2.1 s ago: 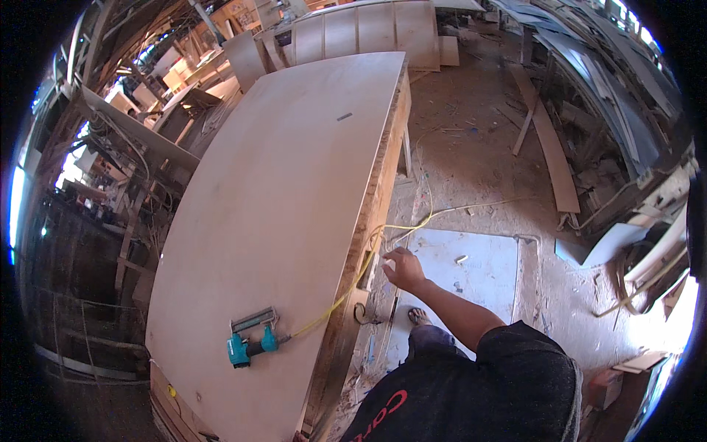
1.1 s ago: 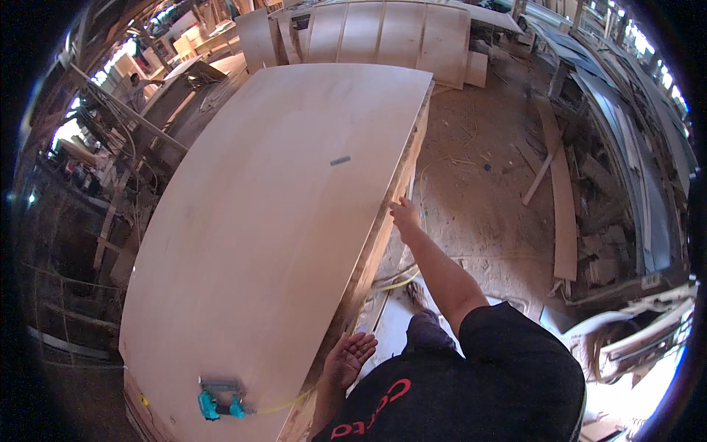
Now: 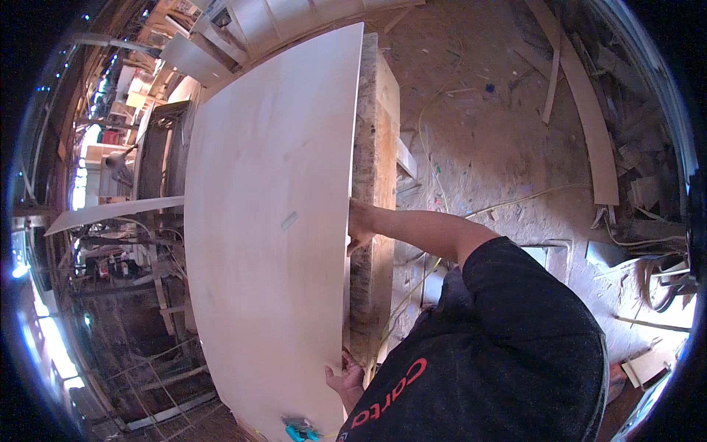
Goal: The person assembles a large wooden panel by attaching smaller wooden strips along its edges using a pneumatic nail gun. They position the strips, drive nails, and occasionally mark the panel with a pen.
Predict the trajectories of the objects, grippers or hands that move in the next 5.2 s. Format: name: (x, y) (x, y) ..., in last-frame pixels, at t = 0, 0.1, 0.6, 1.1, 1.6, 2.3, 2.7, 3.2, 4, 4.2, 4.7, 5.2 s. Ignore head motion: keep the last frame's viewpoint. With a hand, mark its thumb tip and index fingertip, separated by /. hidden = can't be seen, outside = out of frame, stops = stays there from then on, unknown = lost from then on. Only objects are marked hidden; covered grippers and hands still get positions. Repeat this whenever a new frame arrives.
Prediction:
large plywood sheet: (271, 227) (270, 226) (270, 228) (258, 230) (269, 226) (275, 229) (278, 227) (279, 229) (270, 307) stops
long wooden strip: hidden hidden (346, 292) (340, 257) (344, 257) (347, 240) (353, 241) (353, 256) hidden hidden hidden hidden
left hand: (321, 366)/(337, 355) (322, 365)/(337, 354) (320, 369)/(334, 357) (306, 377)/(323, 365) (313, 375)/(330, 360) (318, 368)/(332, 352) (319, 362)/(334, 347) (337, 354)/(343, 344) (357, 341)/(372, 333) (371, 373)/(385, 364) outside/(422, 438) outside

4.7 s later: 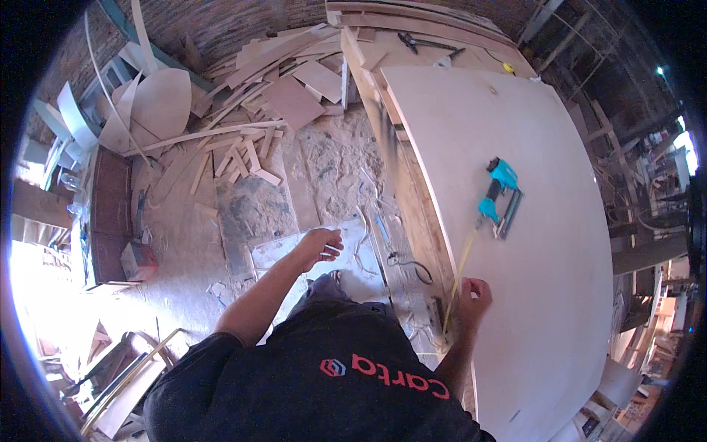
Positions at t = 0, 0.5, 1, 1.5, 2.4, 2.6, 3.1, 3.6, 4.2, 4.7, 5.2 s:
large plywood sheet: (530, 243) (530, 243) (530, 243) (530, 243) (524, 172) (526, 170) (525, 175) (526, 175) (489, 240) (489, 240) (482, 267)
short flat wooden piece: (374, 59) (374, 59) (374, 59) (372, 64) (388, 104) (388, 104) (387, 105) (388, 107) (382, 119) (402, 187) (438, 263)
left hand: (337, 231)/(340, 241) (318, 165)/(321, 173) (338, 82)/(333, 89) (376, 83)/(364, 79) (385, 107)/(392, 113) (386, 107)/(393, 113) (388, 113)/(395, 117) (390, 114)/(398, 118) (374, 134)/(375, 138) (390, 190)/(389, 194) (426, 262)/(428, 263)
right hand: (468, 281)/(470, 282) (463, 176)/(467, 179) (400, 113)/(409, 100) (410, 83)/(415, 74) (393, 87)/(406, 83) (393, 85)/(407, 84) (387, 89)/(401, 86) (388, 89)/(399, 84) (420, 155)/(422, 152) (434, 306)/(434, 309) (466, 348)/(458, 348)

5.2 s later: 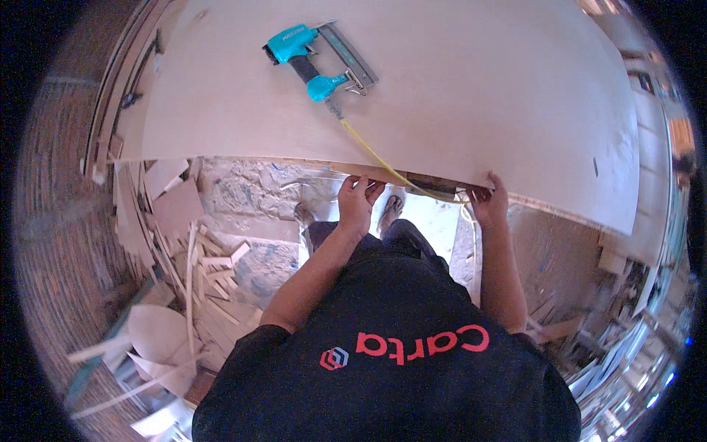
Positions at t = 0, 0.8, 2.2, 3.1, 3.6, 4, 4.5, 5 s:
large plywood sheet: (414, 88) (439, 56) (443, 65) (514, 111) (494, 93) (468, 91) (429, 64) (429, 64)
short flat wooden piece: (367, 173) (349, 163) (349, 166) (496, 225) (542, 207) (539, 208) (532, 221) (556, 194)
left hand: (364, 175)/(367, 171) (341, 159)/(342, 154) (341, 160)/(347, 155) (479, 223)/(470, 220) (485, 171)/(486, 176) (488, 171)/(489, 174) (493, 188)/(493, 190) (376, 218)/(379, 221)
right hand: (491, 174)/(485, 177) (496, 164)/(483, 165) (485, 167)/(472, 167) (502, 228)/(496, 221) (548, 206)/(541, 199) (549, 208)/(542, 198) (544, 220)/(534, 214) (558, 196)/(555, 195)

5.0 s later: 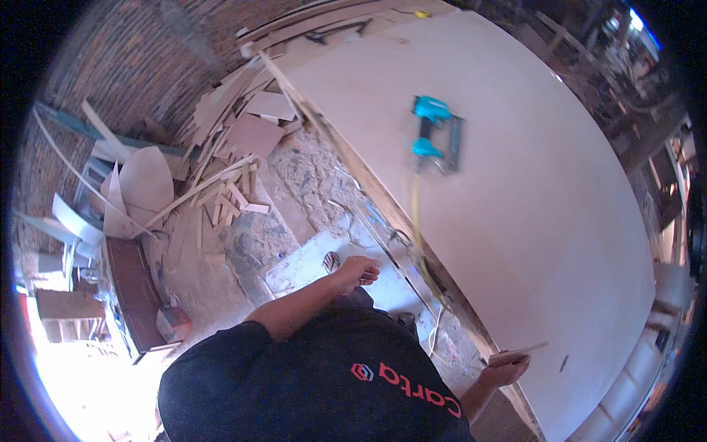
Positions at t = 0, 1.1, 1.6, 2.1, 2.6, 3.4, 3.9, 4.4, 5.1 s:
large plywood sheet: (503, 193) (503, 193) (503, 193) (411, 82) (413, 84) (411, 89) (420, 84) stops
teal pneumatic nail gun: (434, 130) (434, 130) (434, 130) (434, 130) (434, 130) (434, 130) (434, 130) (440, 124) (462, 152)
short flat wooden piece: (517, 354) (313, 121) (326, 115) (335, 114) (335, 115) (328, 116) (317, 112) (314, 119) (308, 116)
left hand: (378, 260)/(377, 266) (307, 115)/(312, 117) (312, 102)/(326, 104) (315, 99)/(329, 103) (317, 102)/(328, 103) (313, 103)/(324, 104) (310, 101)/(323, 103) (308, 107)/(319, 108) (303, 112)/(307, 114)
right hand: (518, 354)/(516, 355) (331, 92)/(331, 85) (326, 71)/(326, 64) (315, 83)/(325, 77) (317, 86)/(327, 78) (314, 87)/(324, 79) (322, 66)/(325, 58) (411, 116)/(414, 116) (436, 150)/(452, 147)

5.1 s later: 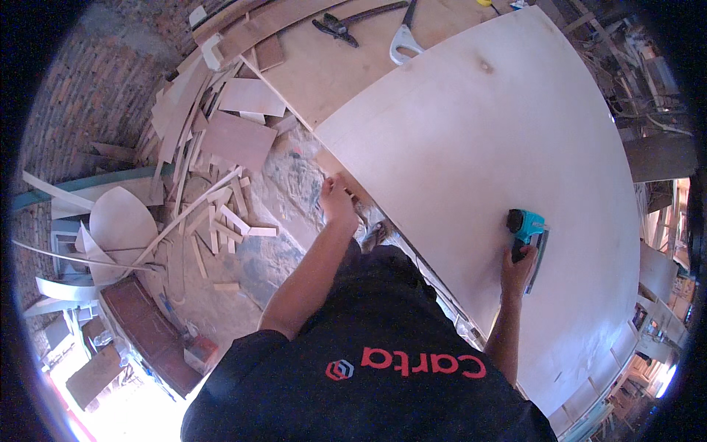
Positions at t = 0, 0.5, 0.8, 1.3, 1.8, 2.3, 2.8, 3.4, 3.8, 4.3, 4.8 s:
teal pneumatic nail gun: (526, 238) (531, 262) (507, 279) (415, 218) (416, 261) (421, 233) (413, 201) (421, 204) (435, 240) (437, 261) (444, 264)
short flat wooden piece: (342, 177) (442, 193) (482, 188) stops
left hand: (337, 175)/(340, 175) (438, 174)/(429, 165) (344, 168)/(330, 167) (336, 171)/(325, 154) (340, 171)/(333, 150) (343, 172)/(337, 154) (346, 174)/(343, 157) (346, 178)/(339, 156) (346, 177)/(332, 154) stops
right hand: (507, 249)/(524, 248) (517, 264)/(540, 258) (492, 274)/(506, 268) (382, 218)/(395, 223) (380, 266)/(378, 276) (377, 243)/(390, 257) (374, 217)/(372, 232) (383, 222)/(384, 229) (395, 257)/(398, 260) (398, 268)/(405, 278) (400, 275)/(416, 276)

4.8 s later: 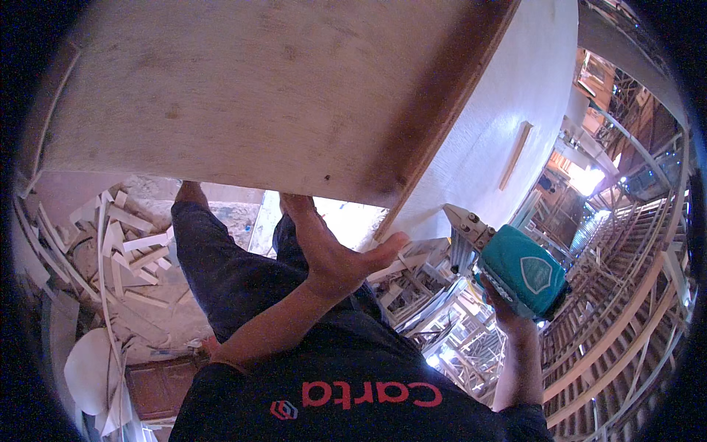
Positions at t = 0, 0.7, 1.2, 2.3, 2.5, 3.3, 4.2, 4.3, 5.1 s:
large plywood sheet: (508, 138) (508, 138) (521, 144) (479, 139) (482, 138) (493, 127) (535, 160) stops
teal pneumatic nail gun: (510, 267) (533, 170) (519, 171) (519, 171) (519, 171) (519, 171) (519, 171) (519, 168) (497, 202)
left hand: (394, 233)/(313, 169) (327, 188)/(249, 160) (363, 143)/(323, 127) (380, 146)/(361, 119) (394, 149)/(371, 122) (363, 131)/(349, 109) (343, 62)/(299, 44) (381, 122)/(345, 98) (496, 132)/(502, 123)
right hand: (477, 283)/(487, 278) (521, 184)/(534, 172) (429, 237)/(426, 229) (392, 202)/(386, 182) (417, 187)/(412, 153) (397, 202)/(376, 176) (505, 200)/(508, 197) (508, 189)/(513, 186) (483, 224)/(493, 214)

